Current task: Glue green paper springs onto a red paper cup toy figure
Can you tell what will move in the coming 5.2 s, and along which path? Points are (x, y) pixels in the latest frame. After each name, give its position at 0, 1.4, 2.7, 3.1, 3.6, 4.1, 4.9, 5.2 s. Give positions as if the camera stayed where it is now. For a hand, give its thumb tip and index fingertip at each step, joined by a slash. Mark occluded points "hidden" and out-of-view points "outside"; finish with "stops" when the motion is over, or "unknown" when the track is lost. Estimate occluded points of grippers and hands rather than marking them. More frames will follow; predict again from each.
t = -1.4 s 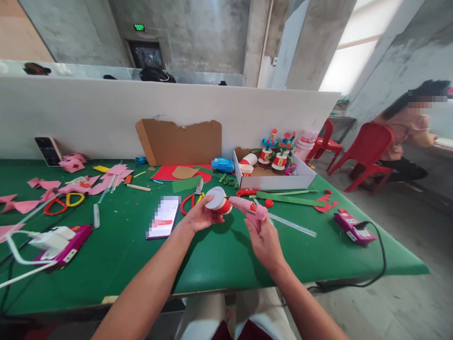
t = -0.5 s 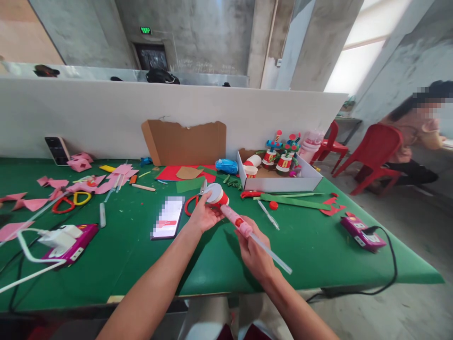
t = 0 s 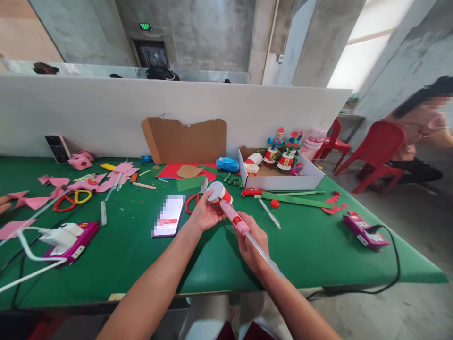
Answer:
red and white paper cup: (219, 195) (220, 196) (220, 196) (220, 196) (221, 197) (219, 196) (222, 197) (229, 201)
pink hot glue gun: (236, 219) (239, 218) (244, 214) (244, 214) (246, 212) (249, 213) (271, 199) (266, 196)
left hand: (212, 190)/(222, 195) (214, 190)/(223, 196) (215, 190)/(226, 197) (216, 190)/(226, 198) (217, 191)/(227, 198) (213, 192)/(224, 195) (222, 197)/(223, 189) (230, 202)/(230, 193)
right hand: (237, 226)/(234, 214) (240, 225)/(237, 212) (243, 222)/(241, 210) (243, 222)/(241, 210) (244, 220)/(243, 208) (245, 222)/(244, 211) (261, 203)/(263, 206) (250, 199)/(258, 199)

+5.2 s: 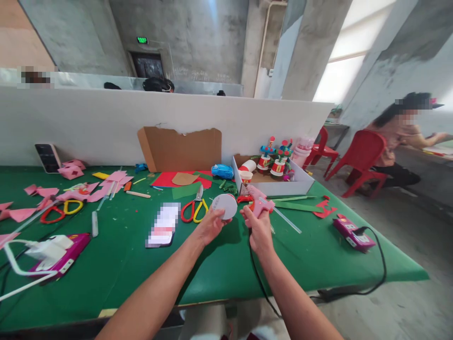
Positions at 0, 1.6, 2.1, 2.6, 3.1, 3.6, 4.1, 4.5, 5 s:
red and white paper cup: (224, 207) (214, 200) (216, 202) stops
pink hot glue gun: (259, 201) (255, 208) (231, 230) (232, 228) (233, 227) (233, 227) (236, 226) (238, 224) (241, 223)
left hand: (225, 208)/(225, 200) (205, 194)/(214, 197) (209, 198)/(215, 200) (209, 199)/(216, 200) (210, 199)/(217, 200) (211, 199)/(217, 201) (211, 199)/(218, 202) stops
right hand: (244, 205)/(252, 205) (248, 215)/(249, 216) (233, 235)/(230, 220) (235, 233)/(230, 217) (236, 233)/(231, 217) (236, 233)/(232, 219) (237, 234)/(233, 219) (238, 232)/(235, 218) (239, 231)/(237, 218)

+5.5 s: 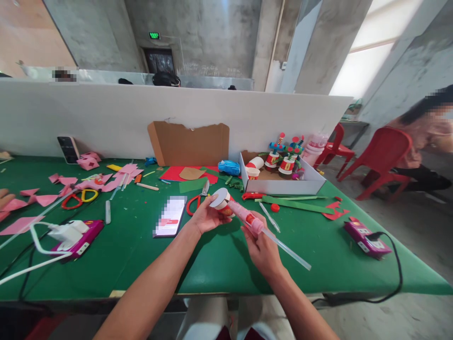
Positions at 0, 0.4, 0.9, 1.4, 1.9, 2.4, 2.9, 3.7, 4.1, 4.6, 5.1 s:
pink hot glue gun: (248, 218) (251, 217) (253, 215) (256, 213) (258, 210) (272, 211) (311, 229) (300, 230) (301, 230) (318, 225) (311, 226)
left hand: (218, 195)/(226, 201) (218, 196)/(226, 200) (218, 196)/(226, 200) (218, 197)/(228, 198) (219, 198)/(228, 198) (217, 198)/(225, 198) (213, 193)/(212, 186) (228, 207)/(218, 189) stops
right hand: (244, 226)/(244, 213) (246, 225)/(244, 212) (247, 225)/(246, 213) (250, 222)/(249, 208) (252, 220)/(250, 211) (267, 220)/(266, 213) (320, 241)/(307, 222) (310, 241)/(309, 216) (308, 236)/(307, 219) (325, 228)/(326, 228) (316, 224)/(327, 229)

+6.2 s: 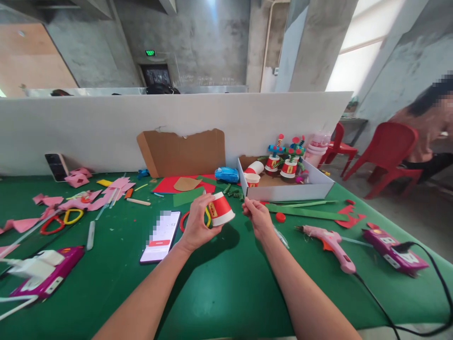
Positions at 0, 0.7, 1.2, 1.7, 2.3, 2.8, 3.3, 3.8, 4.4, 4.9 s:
red and white paper cup: (220, 210) (211, 206) (224, 214) (222, 216) (218, 209) (216, 209) (221, 207) (221, 215) (221, 214) (219, 212)
left hand: (221, 221)/(215, 197) (209, 207)/(203, 193) (222, 213)/(215, 200) (223, 213)/(214, 199) (222, 219)/(209, 193) (215, 211)/(206, 192) (219, 211)/(212, 195) (222, 218)/(212, 192) (220, 216)/(213, 192) (222, 224)/(213, 189)
right hand: (243, 197)/(243, 205) (239, 201)/(229, 195) (226, 213)/(232, 191) (224, 214)/(230, 194) (246, 193)/(230, 199) (240, 199)/(233, 199) (221, 217)/(228, 197) (222, 222)/(228, 195) (222, 221)/(230, 191) (222, 226)/(227, 190)

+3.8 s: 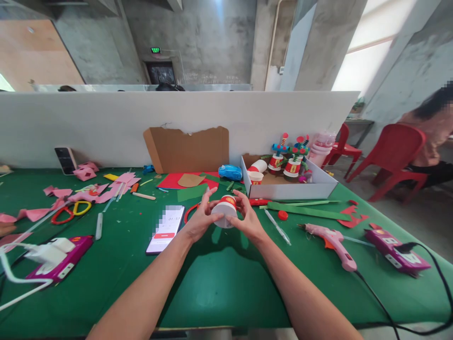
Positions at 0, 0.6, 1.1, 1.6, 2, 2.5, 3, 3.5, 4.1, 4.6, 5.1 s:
red and white paper cup: (225, 211) (224, 209) (222, 208) (226, 209) (224, 207) (224, 208) (226, 209) (225, 211) (223, 211) (225, 213) (237, 202)
scissors with red and yellow handles: (194, 211) (194, 211) (194, 211) (194, 211) (194, 211) (194, 211) (194, 211) (194, 211) (194, 211) (194, 211) (203, 209)
left hand: (226, 213)/(216, 188) (224, 211)/(217, 188) (226, 219)/(217, 186) (225, 222)/(224, 191) (226, 220)/(222, 192) (224, 220)/(222, 190) (225, 219)/(222, 191) (226, 221)/(221, 190) (223, 213)/(216, 187) (226, 220)/(221, 190) (203, 202)/(199, 200)
right hand: (226, 217)/(232, 191) (226, 216)/(234, 188) (225, 221)/(231, 187) (230, 220)/(226, 191) (229, 221)/(230, 188) (227, 221)/(230, 191) (228, 221)/(230, 191) (227, 222)/(229, 190) (226, 220)/(230, 190) (227, 223)/(229, 191) (238, 205)/(247, 181)

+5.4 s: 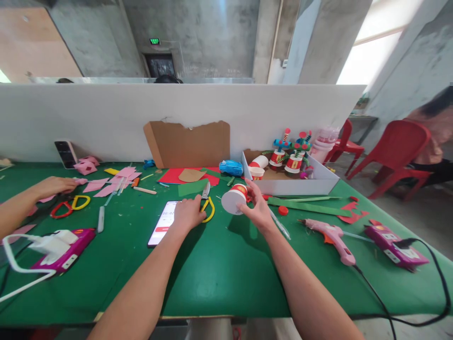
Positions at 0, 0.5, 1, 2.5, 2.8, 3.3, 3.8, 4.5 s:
red and white paper cup: (235, 198) (231, 202) (228, 212) (226, 208) (225, 208) (225, 209) (226, 205) (224, 209)
scissors with red and yellow handles: (205, 202) (216, 198) (217, 188) stops
left hand: (202, 210)/(200, 205) (215, 206)/(216, 200) (225, 223)/(228, 193) (228, 214)/(222, 184) stops
right hand: (236, 204)/(244, 179) (233, 207)/(239, 182) (230, 222)/(225, 193) (229, 218)/(230, 187) stops

